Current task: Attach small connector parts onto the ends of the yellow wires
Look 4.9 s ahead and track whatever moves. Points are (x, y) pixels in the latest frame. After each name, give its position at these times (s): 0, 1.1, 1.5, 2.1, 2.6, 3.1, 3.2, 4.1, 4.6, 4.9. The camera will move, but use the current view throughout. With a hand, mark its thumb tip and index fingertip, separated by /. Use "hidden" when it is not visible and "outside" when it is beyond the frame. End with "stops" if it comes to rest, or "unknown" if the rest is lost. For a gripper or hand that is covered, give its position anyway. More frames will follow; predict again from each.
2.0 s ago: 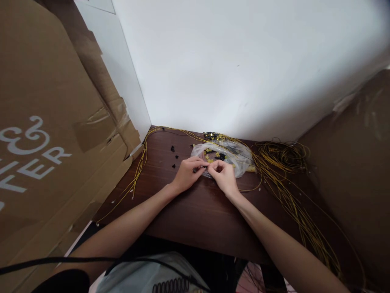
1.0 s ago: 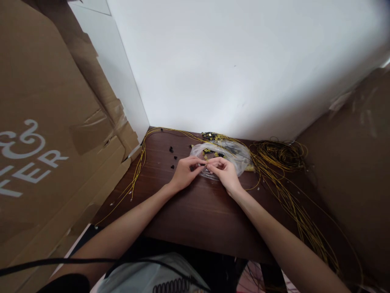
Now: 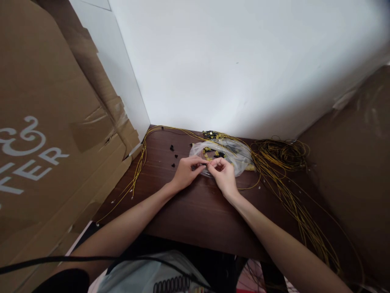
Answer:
left hand: (205, 167)/(210, 164) (205, 166)/(210, 163) (205, 168)/(213, 166) (204, 167)/(211, 165) (205, 165)/(209, 161) (205, 164)/(209, 161) (205, 164)/(209, 161) (202, 160)/(204, 157) (205, 161)/(207, 161) (205, 162)/(207, 163)
right hand: (208, 165)/(211, 166) (208, 164)/(213, 162) (208, 168)/(215, 166) (208, 165)/(218, 169) (208, 163)/(211, 163) (207, 164)/(208, 165) stops

